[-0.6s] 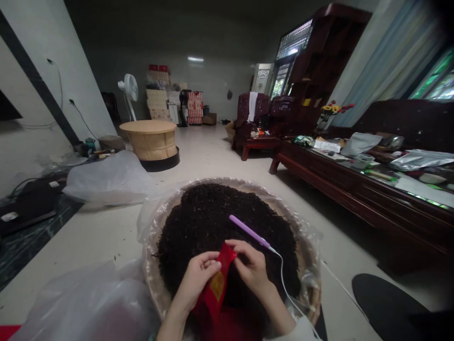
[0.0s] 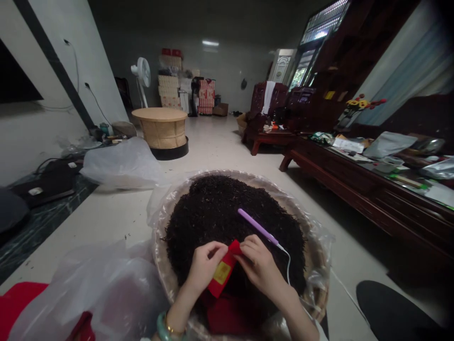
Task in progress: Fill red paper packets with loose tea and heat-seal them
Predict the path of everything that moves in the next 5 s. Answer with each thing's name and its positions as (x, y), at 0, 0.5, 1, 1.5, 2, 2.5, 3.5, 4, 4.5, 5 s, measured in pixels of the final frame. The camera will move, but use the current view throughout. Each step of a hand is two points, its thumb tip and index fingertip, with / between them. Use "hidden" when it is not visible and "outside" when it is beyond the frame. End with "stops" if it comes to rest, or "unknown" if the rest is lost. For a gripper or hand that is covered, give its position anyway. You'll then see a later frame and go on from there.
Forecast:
red tea packet with gold label: (223, 270) (232, 262) (230, 260) (224, 253) (210, 241) (207, 236) (221, 238) (222, 234) (220, 228) (215, 228)
handful of loose dark tea: hidden hidden hidden hidden hidden hidden (247, 223) (238, 220) (231, 214) hidden
left hand: (226, 247)/(230, 253) (228, 251)/(231, 260) (225, 247)/(230, 250) (218, 256)/(227, 240) (212, 244)/(212, 229) (212, 239)/(209, 226) (221, 242)/(221, 228) (224, 237)/(223, 224) (222, 231)/(218, 218) (220, 229)/(212, 215)
right hand: (236, 252)/(230, 257) (223, 270)/(230, 281) (224, 268)/(224, 275) (231, 244)/(219, 261) (235, 253)/(246, 228) (218, 245)/(221, 226) (262, 210)/(251, 206) (261, 200)/(241, 201) (252, 197)/(229, 197) (241, 209)/(229, 210)

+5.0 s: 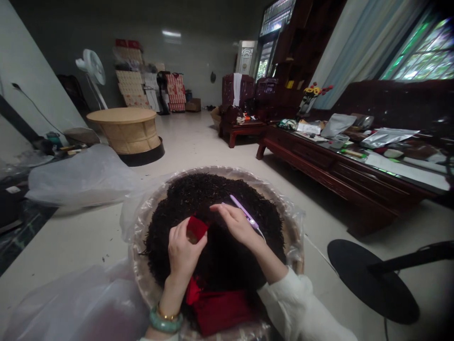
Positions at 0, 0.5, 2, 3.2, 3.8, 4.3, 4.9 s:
red tea packet with gold label: (196, 231) (193, 235) (200, 241) (205, 240) (209, 245) (214, 251) (211, 249)
left hand: (201, 231)/(192, 218) (199, 232)/(191, 216) (191, 233)/(199, 228) (217, 248)/(214, 229) (219, 246)/(216, 237) (216, 240)/(217, 238) (213, 233)/(218, 239)
right hand: (218, 207)/(208, 210) (234, 268)/(225, 226) (200, 221)/(195, 215) unknown

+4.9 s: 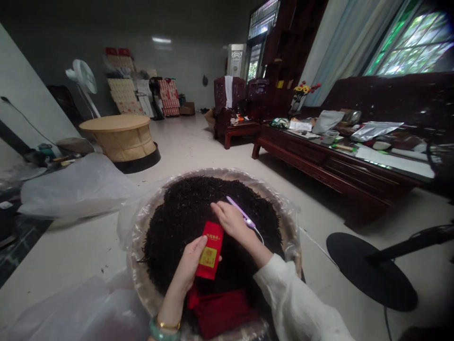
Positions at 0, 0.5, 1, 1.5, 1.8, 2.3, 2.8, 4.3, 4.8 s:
red tea packet with gold label: (209, 251) (205, 246) (203, 247) (205, 246) (207, 251) (208, 253) (208, 254) (207, 261) (207, 260)
purple heat-sealing iron: (241, 213) (231, 207) (227, 209) (217, 223) (213, 230) (213, 229) (213, 229) (211, 232) (219, 221)
left hand: (210, 235)/(215, 241) (214, 245)/(210, 241) (212, 246)/(207, 242) (214, 247)/(210, 241) (217, 250)/(212, 243) (219, 250)/(213, 245) (209, 237)/(207, 227) (204, 230)/(208, 230) (218, 246)/(215, 244)
right hand: (210, 207)/(216, 215) (232, 214)/(233, 204) (230, 219)/(233, 197) (215, 236)/(210, 225) (210, 240)/(207, 230) (209, 238)/(208, 233) (210, 236)/(207, 231) (209, 239)/(207, 236) (216, 228)/(214, 225)

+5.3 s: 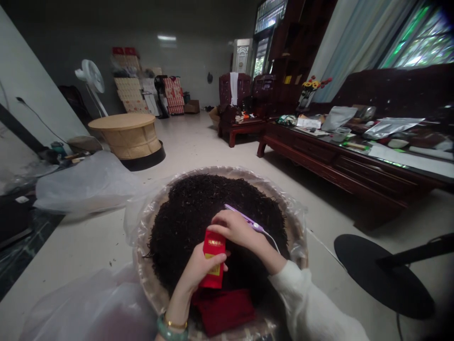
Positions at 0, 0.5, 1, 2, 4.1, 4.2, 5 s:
red tea packet with gold label: (214, 260) (214, 266) (211, 261) (211, 270) outside outside hidden
purple heat-sealing iron: (246, 220) (246, 220) (234, 216) (219, 238) (242, 224) stops
left hand: (228, 254)/(222, 247) (231, 260)/(225, 251) (227, 258)/(220, 249) (208, 234)/(213, 232) unknown
right hand: (210, 226)/(212, 226) (206, 234)/(219, 241) (235, 223)/(234, 209) (218, 246)/(213, 238) (157, 224)/(153, 228) (168, 222)/(167, 224) (232, 282)/(232, 287)

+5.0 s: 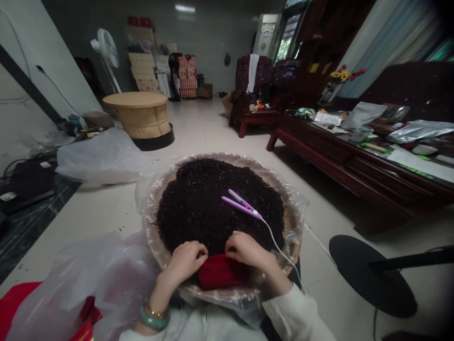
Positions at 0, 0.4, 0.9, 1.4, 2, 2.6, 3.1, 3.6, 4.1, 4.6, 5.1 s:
red tea packet with gold label: (220, 268) (210, 236) (213, 253) (212, 254) (215, 256) (207, 262) (218, 250) (213, 244) (176, 229) (175, 231) (191, 231)
left hand: (205, 254)/(208, 258) (208, 234)/(212, 228) (213, 246)/(218, 246) (210, 247)/(215, 247) (213, 248)/(220, 249) (212, 247)/(214, 251) (212, 239)/(218, 240) (208, 252)/(212, 232) (179, 231)/(170, 219) (179, 232)/(169, 222) (192, 234)/(186, 218)
right hand: (227, 253)/(227, 257) (213, 256)/(215, 262) (218, 238)/(211, 222) (218, 237)/(213, 222) (222, 233)/(220, 232) (219, 249)/(211, 255) (217, 248)/(214, 258) (212, 242)/(205, 241) (191, 233)/(186, 212) (200, 231)/(197, 217) (223, 217)/(216, 212)

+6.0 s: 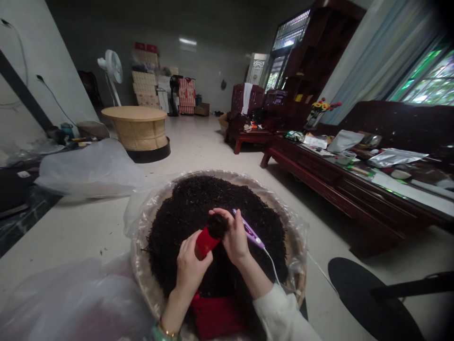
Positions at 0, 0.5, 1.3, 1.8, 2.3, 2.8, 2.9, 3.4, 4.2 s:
red tea packet with gold label: (206, 242) (202, 242) (190, 247) (184, 250) (200, 247) (199, 245) (198, 246) (198, 256) (197, 264)
left hand: (204, 249)/(202, 231) (202, 247)/(199, 230) (194, 247)/(187, 231) (187, 250)/(182, 235) (200, 250)/(198, 231) (203, 244)/(193, 226) (204, 245)/(192, 226) (206, 259)/(204, 244) (204, 265)/(203, 252)
right hand: (238, 208)/(214, 210) (225, 224)/(207, 220) (220, 232)/(213, 219) (212, 261)/(200, 249) (215, 238)/(207, 227) (221, 230)/(214, 224) (214, 237)/(209, 227) (210, 236)/(208, 237) (205, 247)/(211, 240)

